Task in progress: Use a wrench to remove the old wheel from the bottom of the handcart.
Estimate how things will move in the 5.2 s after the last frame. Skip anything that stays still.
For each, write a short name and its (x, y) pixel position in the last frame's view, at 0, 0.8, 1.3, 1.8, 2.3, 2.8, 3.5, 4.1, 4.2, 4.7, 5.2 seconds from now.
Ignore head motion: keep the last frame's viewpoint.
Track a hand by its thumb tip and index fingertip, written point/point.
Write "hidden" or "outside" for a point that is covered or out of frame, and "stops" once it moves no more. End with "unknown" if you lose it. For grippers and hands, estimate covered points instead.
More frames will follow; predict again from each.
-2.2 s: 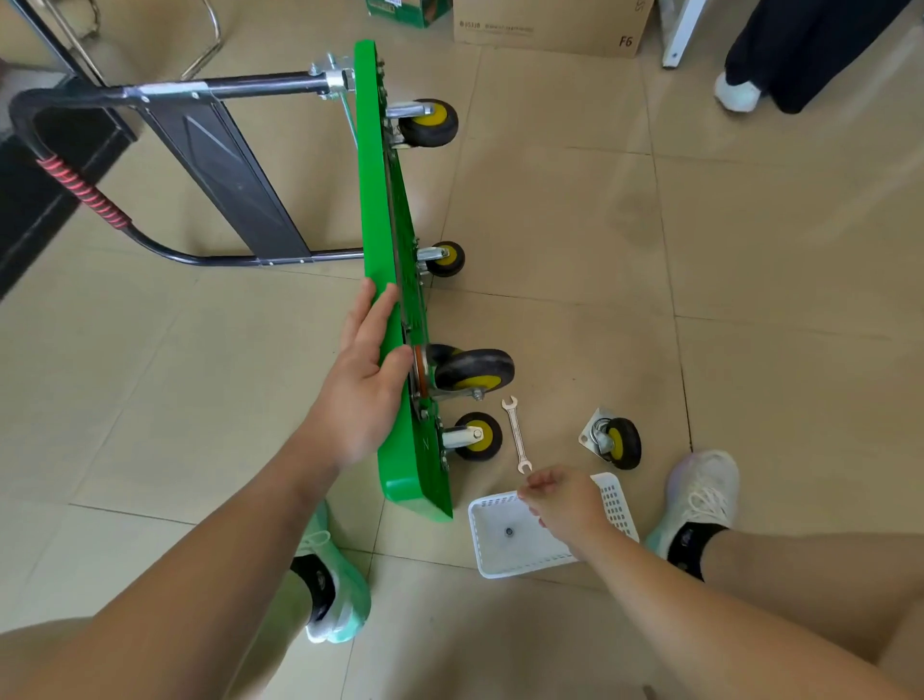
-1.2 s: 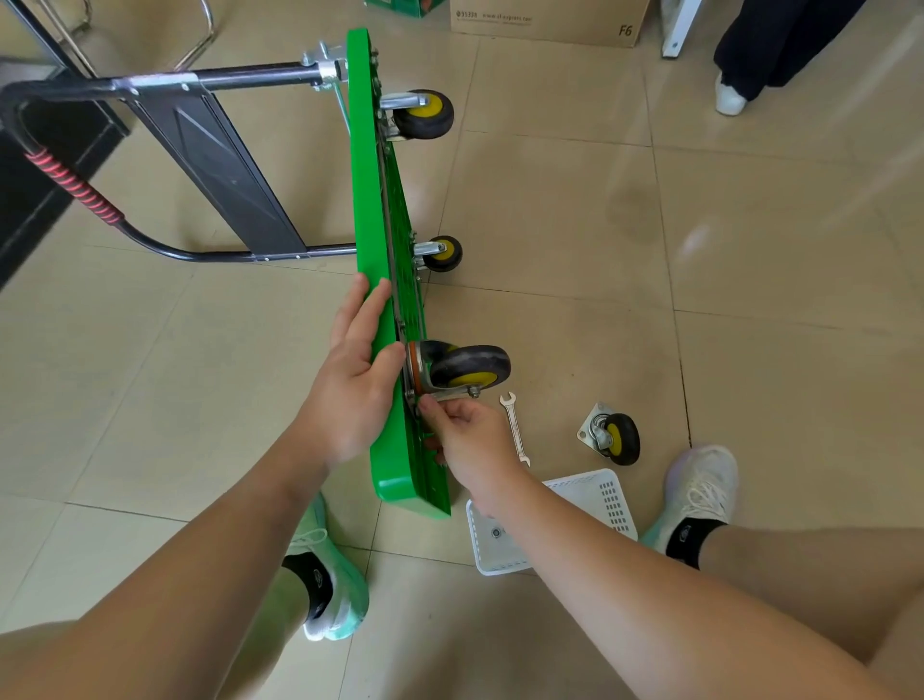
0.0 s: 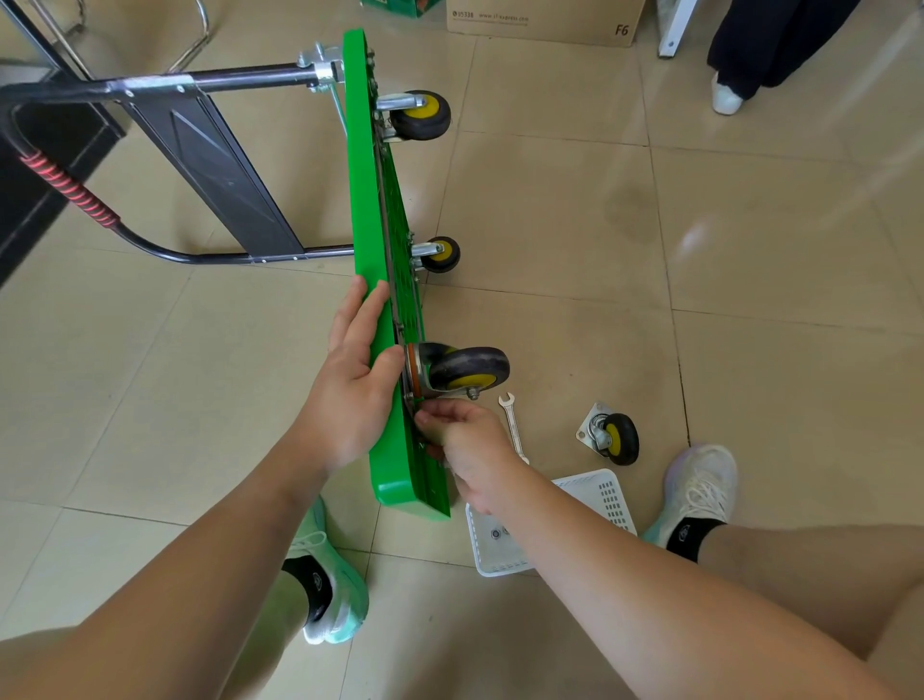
left hand: (396, 347)/(385, 282) (395, 348)/(384, 282) (396, 346)/(384, 283) (395, 348)/(384, 282) (396, 347)/(385, 283) (394, 348)/(384, 281) (422, 390)/(372, 281) (399, 394)/(375, 277) (401, 393)/(381, 274) (395, 391)/(389, 278) (400, 399)/(386, 280)

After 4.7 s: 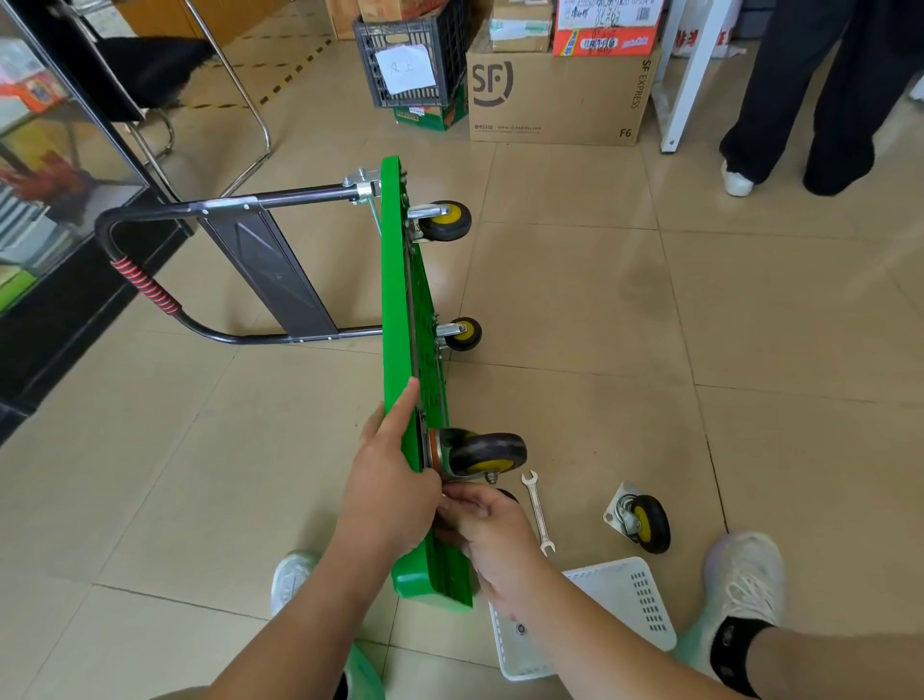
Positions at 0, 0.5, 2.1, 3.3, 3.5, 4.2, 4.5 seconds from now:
silver open-ended wrench: (537, 512) (537, 512) (537, 512) (533, 471) (533, 465) (514, 364) (487, 360)
left hand: (418, 477)/(414, 372) (422, 485)/(411, 373) (427, 481)/(412, 376) (440, 486)/(433, 378) (434, 482)/(430, 373) (427, 472)/(418, 367) (425, 473)/(416, 367)
right hand: (436, 506)/(436, 496) (437, 508)/(437, 498) (562, 562)/(561, 570) (546, 509)/(548, 512) (545, 487)/(541, 483) (518, 362)/(521, 345) (489, 347)/(486, 350)

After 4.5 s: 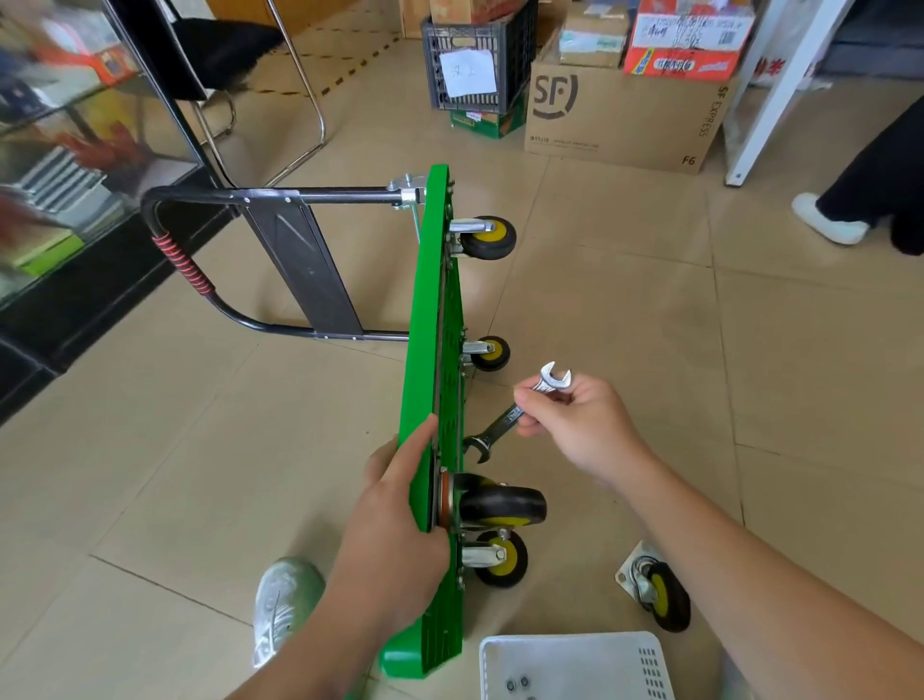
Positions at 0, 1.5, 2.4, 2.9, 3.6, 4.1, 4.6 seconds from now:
silver open-ended wrench: (515, 411) (454, 403) (470, 395) (463, 402) (470, 402) (462, 387) (462, 393)
right hand: (519, 390)/(515, 394) (434, 409)/(431, 397) (465, 370)/(458, 369) (442, 420)/(441, 403) (463, 381)/(458, 373) (445, 403)/(441, 386) (447, 388)/(442, 377)

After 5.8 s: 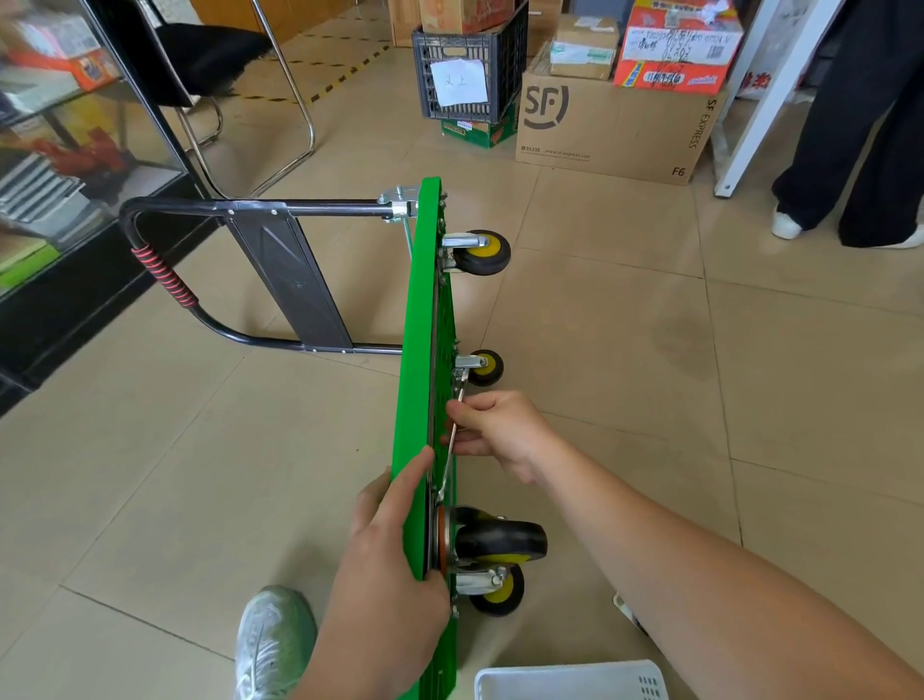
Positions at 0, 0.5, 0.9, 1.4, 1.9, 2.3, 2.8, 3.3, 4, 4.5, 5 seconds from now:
silver open-ended wrench: (452, 440) (449, 436) (472, 450) (459, 430) (446, 431) (470, 455) (476, 436) (456, 428) (446, 433) (445, 435) (470, 473)
right hand: (444, 408)/(442, 413) (441, 413)/(432, 408) (462, 444)/(461, 425) (452, 400)/(449, 400) (436, 403)/(432, 398) (457, 462)/(453, 444) (477, 414)/(475, 403) (451, 394)/(450, 395) (436, 405)/(433, 406) (433, 407)/(434, 407) (455, 486)/(450, 462)

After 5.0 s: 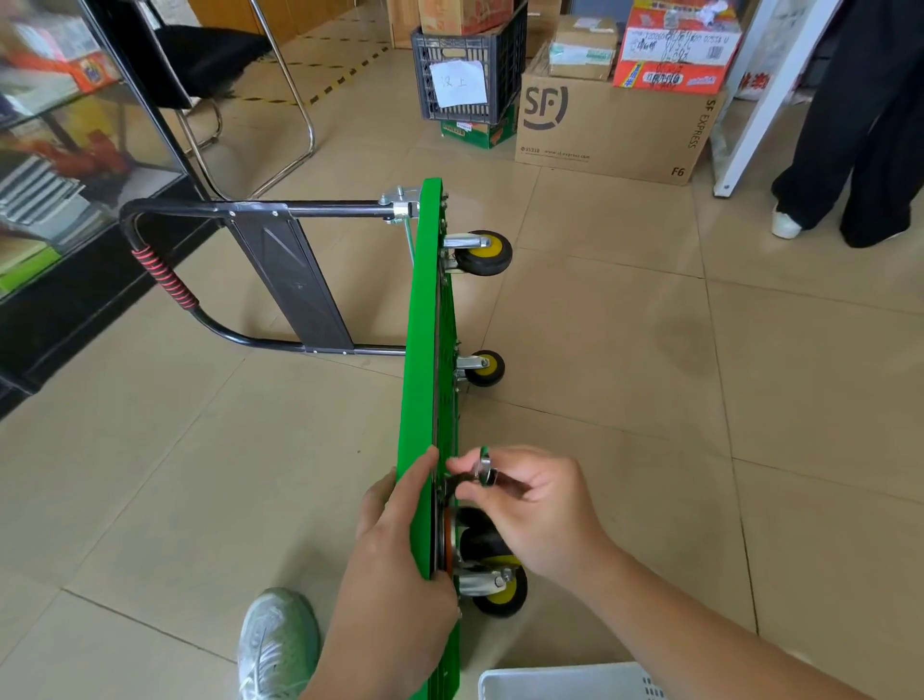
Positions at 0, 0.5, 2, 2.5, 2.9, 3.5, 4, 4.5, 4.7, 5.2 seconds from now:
silver open-ended wrench: (475, 473) (470, 428) (453, 432) (456, 431) (459, 431) (455, 435) (448, 441) (483, 446) (475, 428) (454, 434)
right hand: (460, 487)/(454, 462) (469, 398)/(465, 394) (444, 405)/(443, 401) (448, 407)/(450, 403) (451, 409)/(454, 405) (448, 415)/(449, 411) (441, 418)/(438, 418) (479, 433)/(477, 412) (475, 401)/(472, 392) (447, 405)/(447, 403)

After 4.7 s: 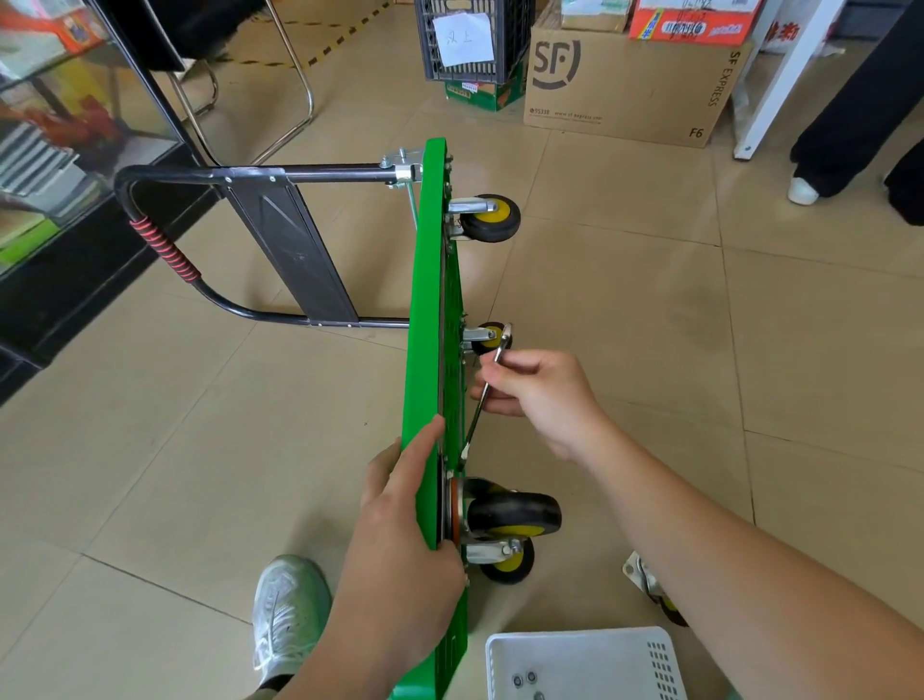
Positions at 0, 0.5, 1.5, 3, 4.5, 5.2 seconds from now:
silver open-ended wrench: (482, 398) (460, 405) (514, 391) (568, 566) (581, 559) (581, 559)
right hand: (482, 370)/(479, 361) (453, 375)/(454, 374) (511, 387)/(503, 368) (562, 543)/(563, 552) (443, 476)/(451, 477) (441, 472)/(449, 474)

